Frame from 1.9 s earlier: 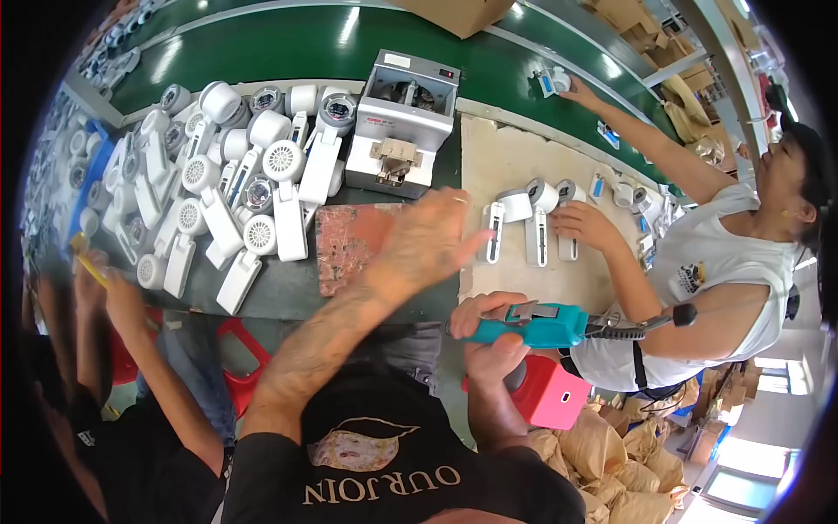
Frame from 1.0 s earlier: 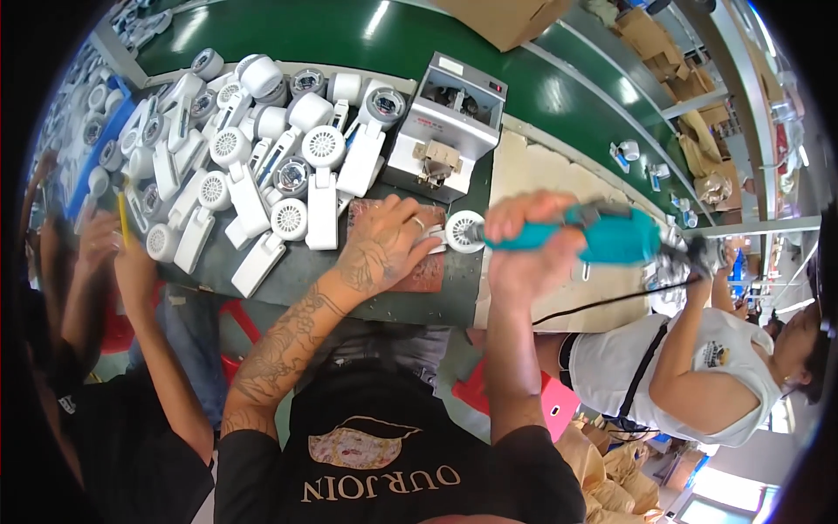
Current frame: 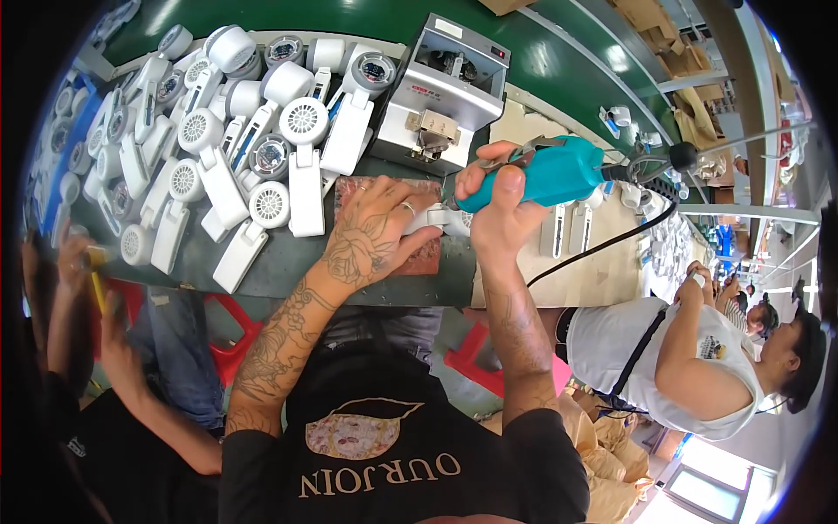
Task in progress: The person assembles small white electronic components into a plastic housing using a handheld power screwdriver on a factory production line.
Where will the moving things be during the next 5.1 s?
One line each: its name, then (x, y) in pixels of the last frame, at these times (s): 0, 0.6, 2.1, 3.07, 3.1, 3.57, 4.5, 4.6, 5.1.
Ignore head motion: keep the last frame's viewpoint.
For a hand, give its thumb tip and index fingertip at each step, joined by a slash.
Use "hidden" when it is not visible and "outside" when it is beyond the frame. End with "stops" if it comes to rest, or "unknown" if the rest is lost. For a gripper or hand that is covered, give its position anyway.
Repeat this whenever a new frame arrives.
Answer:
teal power screwdriver: (540, 177) (519, 147) (537, 232) (560, 291) (563, 297) (558, 324) (555, 214) stops
white handheld fan: (553, 228) (553, 228) (553, 228) (553, 228) (553, 228) (553, 215) (444, 230) stops
right hand: (506, 166)/(487, 153) (490, 137)/(472, 141) (487, 227)/(480, 214) (546, 301)/(537, 253) (544, 306)/(538, 258) (543, 331)/(535, 291) (553, 229)/(508, 165) (559, 236)/(510, 168) (543, 233)/(497, 173)

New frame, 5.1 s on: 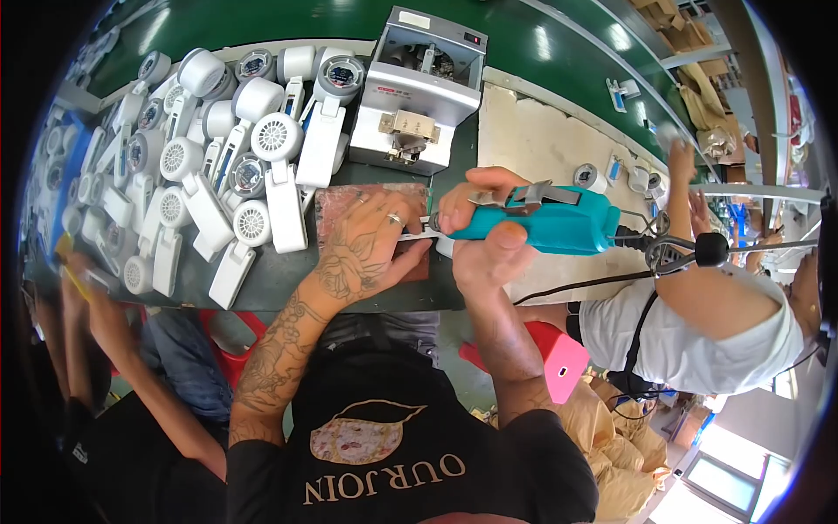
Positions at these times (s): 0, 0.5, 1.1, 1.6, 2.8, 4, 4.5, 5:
teal power screwdriver: (540, 220) (539, 223) (523, 115) (492, 123) (486, 101) (509, 200) (581, 319) (581, 341)
white handheld fan: (429, 236) (426, 230) (432, 224) (421, 218) (419, 220) (418, 214) (328, 187) (214, 120)
left hand: (423, 243)/(411, 225) (423, 242)/(420, 210) (422, 239)/(422, 204) (416, 232)/(412, 193) (409, 225)/(414, 197) (408, 223)/(415, 195) (302, 232)/(283, 210) (553, 214)/(541, 185)
right hand: (518, 243)/(473, 173) (512, 246)/(471, 175) (487, 105)/(462, 85) (452, 122)/(436, 111) (445, 99)/(436, 90) (477, 216)/(458, 193) (605, 345)/(552, 288) (569, 365)/(535, 307)

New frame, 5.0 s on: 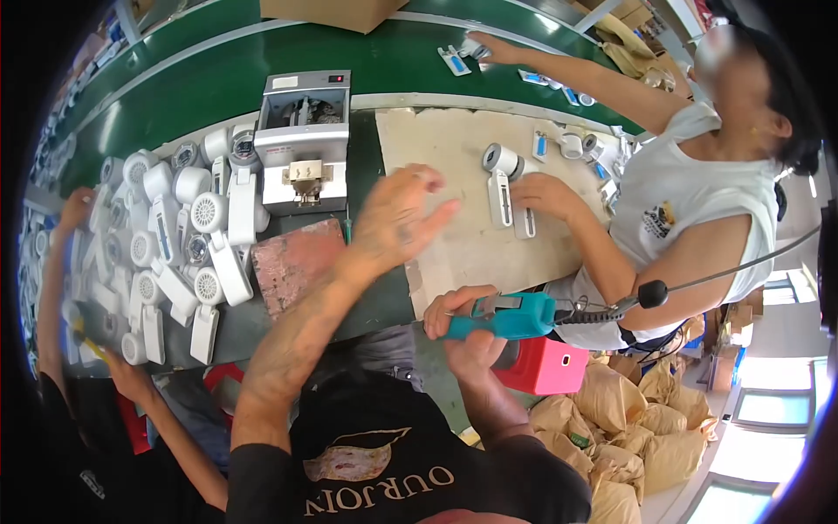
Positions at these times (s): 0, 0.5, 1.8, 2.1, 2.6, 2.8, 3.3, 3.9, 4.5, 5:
teal power screwdriver: (504, 317) (501, 329) (382, 223) (378, 213) (366, 212) (373, 212) (377, 191) (319, 142) (367, 190) (353, 168)
white handheld fan: (499, 179) (476, 185) (322, 266) (323, 266) (321, 270) (322, 274) (329, 263) (317, 259) stops
left hand: (454, 206)/(436, 183) (466, 202)/(457, 183) (341, 274)/(327, 256) (341, 273)/(330, 250) (340, 277)/(328, 251) (342, 278)/(332, 254) (336, 266)/(328, 245) stops
right hand: (490, 344)/(451, 299) (484, 353)/(459, 308) (355, 251)/(339, 203) (352, 238)/(338, 184) (347, 235)/(328, 192) (350, 236)/(332, 195) (358, 206)/(331, 156) (284, 155)/(291, 151) (333, 203)/(336, 192) (316, 178)/(319, 172)

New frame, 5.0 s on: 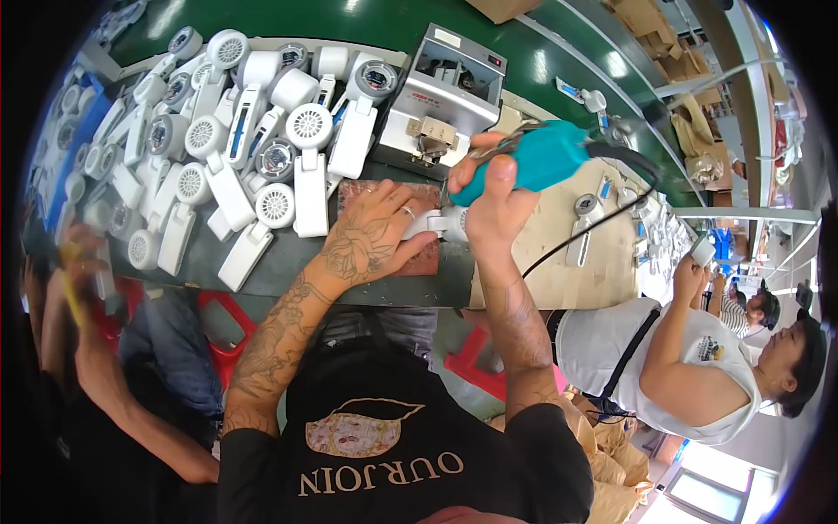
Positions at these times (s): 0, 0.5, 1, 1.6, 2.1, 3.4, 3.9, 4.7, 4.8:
teal power screwdriver: (524, 161) (500, 120) (536, 212) (519, 216) (560, 321) (525, 271) (572, 239) (526, 136) (510, 112)
white handheld fan: (439, 224) (434, 225) (434, 224) (426, 221) (226, 139) hidden hidden hidden hidden
white handheld fan: hidden hidden hidden (516, 172) (516, 172) (478, 236) (446, 236) (436, 224) (432, 223)
left hand: (429, 237)/(427, 205) (422, 233)/(426, 205) (421, 234)/(427, 203) (419, 231)/(428, 201) (228, 170)/(207, 152) (448, 242)/(462, 212) (431, 238)/(426, 213) (432, 240)/(430, 202) (431, 239)/(427, 202)
right hand: (499, 155)/(473, 143) (481, 113)/(462, 108) (515, 220)/(485, 187) (485, 221)/(472, 203) (568, 338)/(528, 288) (504, 278)/(491, 245) (565, 254)/(512, 190) (476, 119)/(470, 105) (471, 104)/(461, 95)

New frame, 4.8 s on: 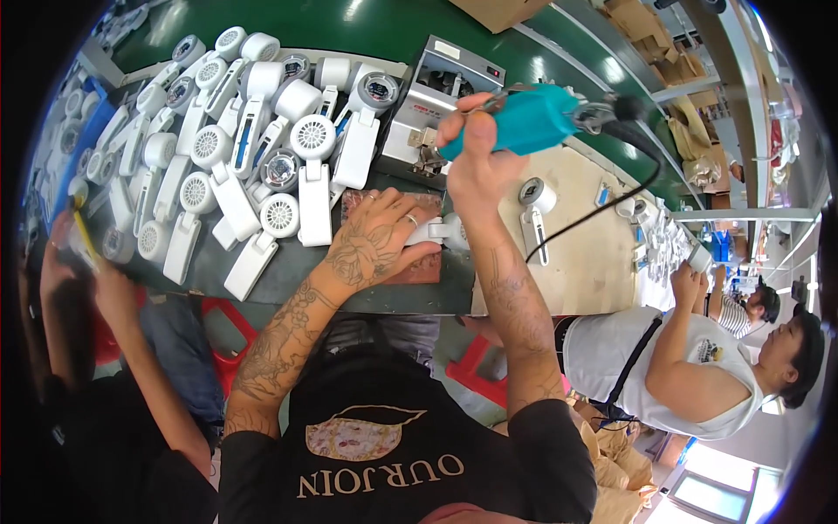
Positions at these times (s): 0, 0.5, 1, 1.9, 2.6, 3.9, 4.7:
teal power screwdriver: (515, 124) (545, 181) (523, 190) (507, 131) (530, 214) (561, 320) (556, 333)
left hand: (435, 248)/(432, 212) (438, 249)/(434, 213) (436, 249)/(428, 215) (430, 238)/(436, 210) (428, 237)/(435, 213) (181, 159)/(161, 148) (517, 231)/(503, 208)
right hand: (477, 117)/(467, 108) (520, 169)/(493, 155) (499, 185)/(479, 180) (476, 122)/(463, 120) (509, 214)/(486, 196) (549, 336)/(519, 290) (539, 347)/(520, 306)

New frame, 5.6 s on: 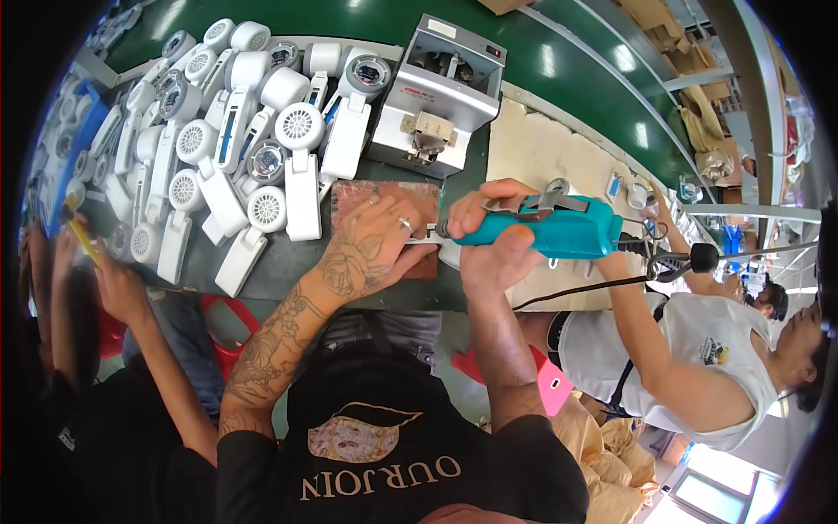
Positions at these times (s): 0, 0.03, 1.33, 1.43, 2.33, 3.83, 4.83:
teal power screwdriver: (541, 228) (541, 227) (505, 110) (502, 123) (537, 163) (499, 111) (528, 210)
white handheld fan: (433, 241) (434, 242) (430, 224) (430, 225) (430, 221) (425, 224) (431, 216)
left hand: (426, 247)/(417, 228) (427, 247)/(417, 228) (428, 237)/(429, 201) (428, 238)/(429, 201) (428, 236)/(429, 197) (417, 230)/(423, 202) (422, 228)/(429, 200)
right hand: (529, 243)/(492, 185) (527, 243)/(490, 185) (458, 100)/(454, 96) (457, 108)/(453, 102) (504, 151)/(481, 137) (473, 100)/(456, 103) (491, 211)/(478, 200)

